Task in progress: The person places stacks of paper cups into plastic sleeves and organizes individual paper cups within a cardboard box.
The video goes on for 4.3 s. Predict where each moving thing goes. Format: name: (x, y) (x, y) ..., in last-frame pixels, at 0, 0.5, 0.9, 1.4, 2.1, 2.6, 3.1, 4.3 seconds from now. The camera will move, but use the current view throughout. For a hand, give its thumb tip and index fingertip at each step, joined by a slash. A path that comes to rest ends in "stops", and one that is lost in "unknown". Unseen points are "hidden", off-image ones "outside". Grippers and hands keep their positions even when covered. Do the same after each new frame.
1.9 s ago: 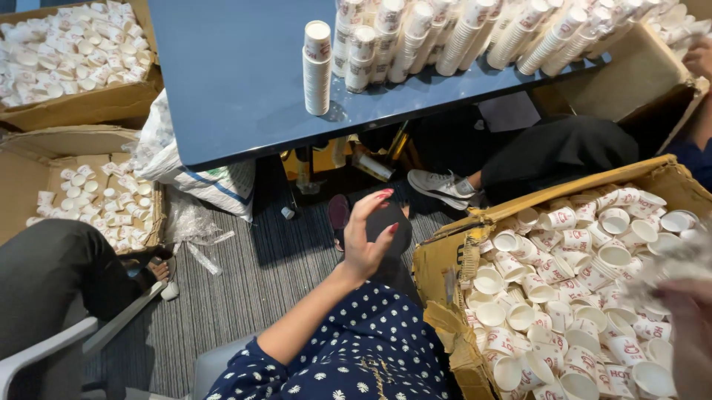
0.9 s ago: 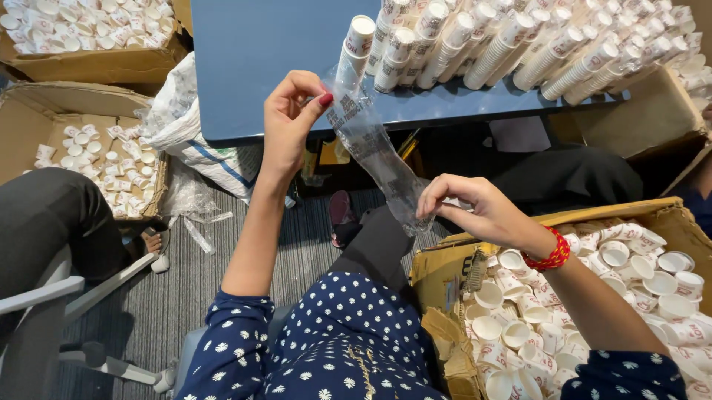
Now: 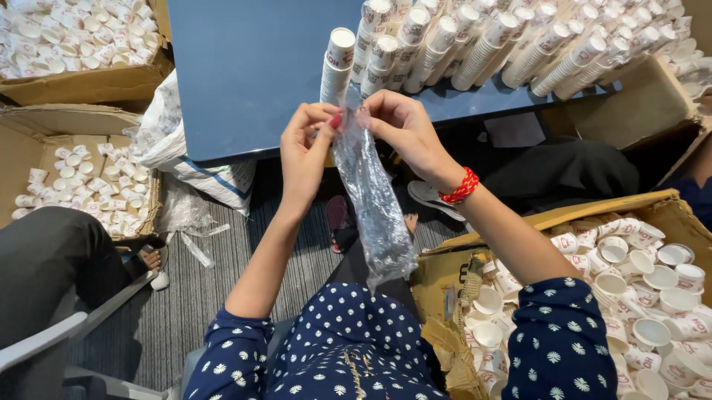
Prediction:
clear plastic sleeve: (373, 200) (401, 81) (337, 24) (338, 54) (344, 133) (390, 307) (420, 348) (414, 320)
tall stack of paper cups: (337, 69) (337, 69) (337, 69) (332, 73) (351, 121) (412, 331) (454, 395) (428, 333)
left hand: (336, 122)/(335, 123) (317, 54)/(320, 63) (318, 51)/(315, 59) (309, 84)/(306, 88) (328, 76)/(324, 82) (403, 211)/(401, 215) (388, 230)/(387, 232) (392, 286)/(394, 266)
right hand: (363, 121)/(359, 117) (363, 71)/(357, 67) (361, 44)/(355, 54) (348, 91)/(346, 100) (361, 71)/(364, 73) (440, 241)/(435, 240) (445, 269)/(439, 249) (419, 289)/(416, 285)

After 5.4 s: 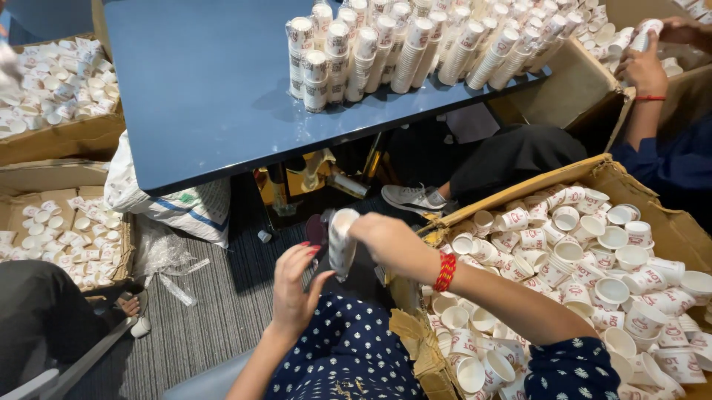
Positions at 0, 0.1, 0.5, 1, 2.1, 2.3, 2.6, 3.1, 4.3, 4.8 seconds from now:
clear plastic sleeve: (342, 242) (338, 188) (308, 219) (243, 97) (301, 63) stops
tall stack of paper cups: (342, 242) (338, 188) (308, 219) (243, 97) (301, 63) stops
stack of nested paper cups: hidden hidden hidden hidden hidden hidden hidden (489, 274) (486, 285) (503, 312)
left hand: (331, 272)/(318, 252) (316, 264)/(298, 247) (319, 212)/(341, 196) (284, 109)/(259, 102) (503, 290)/(514, 251) (495, 300)/(509, 266) (465, 292)/(473, 272) (480, 277)/(482, 258) (470, 275)/(480, 265) (499, 305)/(516, 292)
right hand: (367, 240)/(354, 232) (380, 196)/(368, 188) (361, 224)/(349, 208) (429, 261)/(430, 224) (481, 301)/(479, 285) (495, 310)/(485, 298) (503, 341)/(491, 307) (510, 316)/(502, 294) (493, 299)/(488, 263) (502, 270)/(494, 243)

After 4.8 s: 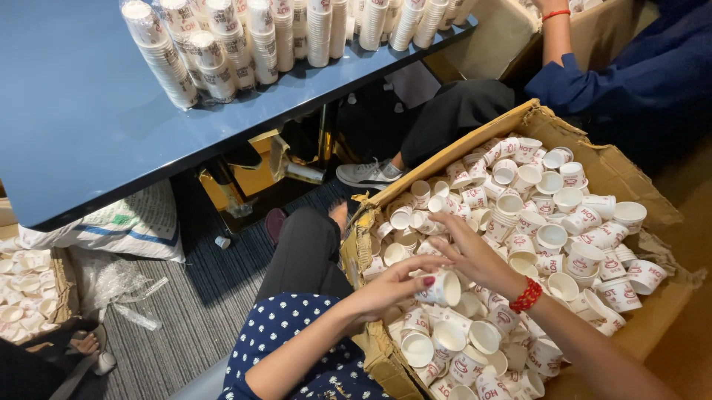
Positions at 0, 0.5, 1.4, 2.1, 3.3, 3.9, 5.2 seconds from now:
stack of nested paper cups: (438, 288) (419, 277) (409, 258) (415, 259) (416, 257) (422, 271) (423, 277)
white printed paper cup: hidden hidden hidden hidden (447, 277) (437, 263) hidden
left hand: (432, 282)/(451, 265) (422, 276)/(435, 261) (417, 275)/(416, 239) (417, 276)/(422, 243) (421, 280)/(419, 238) (419, 290)/(426, 239) (419, 295)/(430, 258)
right hand: (437, 245)/(430, 217) (440, 276)/(431, 267) (447, 249)/(432, 238) (445, 252)/(446, 235) (445, 277)/(432, 272) (442, 258)/(441, 252) (442, 264)/(445, 234)

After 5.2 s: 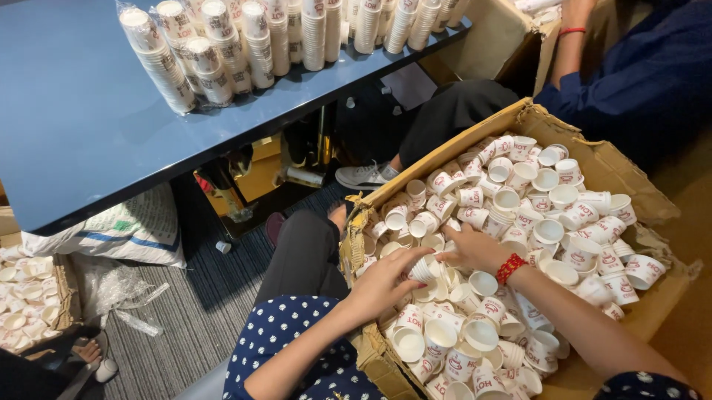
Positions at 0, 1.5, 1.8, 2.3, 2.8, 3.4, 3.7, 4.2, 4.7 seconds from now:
stack of nested paper cups: (423, 269) (422, 262) (422, 260) (420, 260) (419, 255) (417, 258) (418, 259) stops
short stack of paper cups: hidden hidden hidden (469, 207) (444, 249) (442, 226) hidden hidden hidden
left hand: (420, 287)/(430, 250) (420, 281)/(428, 241) (419, 278)/(425, 239) (417, 276)/(424, 239) (408, 274)/(415, 235) (416, 276)/(417, 236) (415, 283)/(417, 231) (423, 287)/(421, 239) (423, 289)/(422, 240)
right hand: (442, 260)/(445, 230) (435, 262)/(432, 220) (434, 242)/(436, 204) (473, 204)/(460, 188) (437, 271)/(418, 233) (450, 230)/(443, 220) (432, 265)/(425, 258) (448, 252)/(447, 229) (439, 276)/(428, 247)

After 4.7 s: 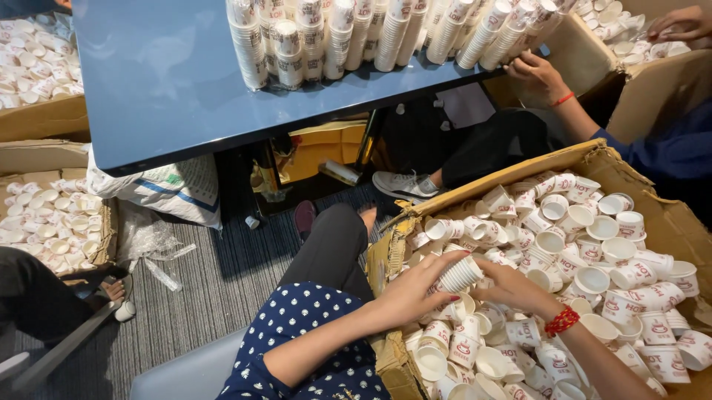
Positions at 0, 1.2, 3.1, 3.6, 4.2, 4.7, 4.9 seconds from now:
stack of nested paper cups: (458, 274) (458, 283) (442, 264) (445, 277) (444, 279) (449, 305) (451, 307)
left hand: (457, 300)/(465, 251) (442, 303)/(458, 272) (450, 288)/(453, 237) (452, 299)/(460, 251) (447, 302)/(457, 254) (439, 327)/(475, 287) (443, 329)/(472, 287)

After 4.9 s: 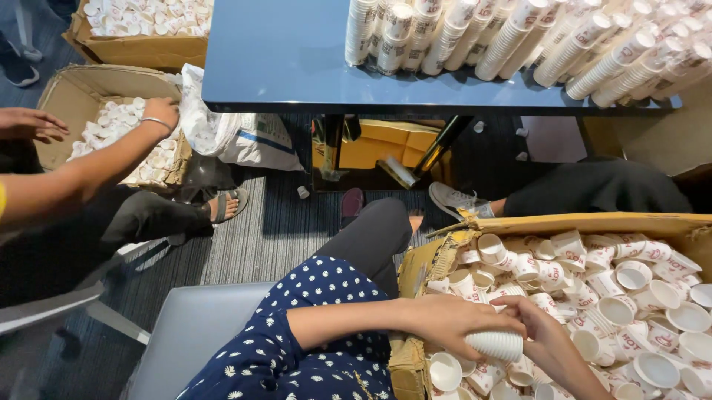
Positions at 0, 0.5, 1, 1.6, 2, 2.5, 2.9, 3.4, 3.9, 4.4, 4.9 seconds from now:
stack of nested paper cups: (494, 343) (496, 298) (494, 303) (502, 322) (495, 330) (506, 341) (501, 339) (507, 318) (501, 320) (502, 325) (503, 329)
short stack of paper cups: hidden hidden hidden (589, 318) (557, 329) hidden hidden hidden hidden hidden hidden
left hand: (479, 362)/(523, 331) (498, 324)/(513, 273) (502, 326)/(511, 277) (504, 348)/(522, 293) (496, 359)/(527, 309) (485, 366)/(533, 322) (482, 362)/(534, 319) (486, 349)/(530, 294) (480, 344)/(530, 295) (479, 349)/(528, 302) (476, 350)/(523, 306)
right hand: (503, 338)/(496, 304) (488, 358)/(486, 326) (486, 349)/(481, 330) (596, 321)/(584, 300) (560, 327)/(547, 303) (523, 340)/(512, 304) (522, 325)/(503, 299) (526, 323)/(538, 303) (575, 295)/(567, 290) (568, 281)/(547, 294) (547, 293)/(516, 275)

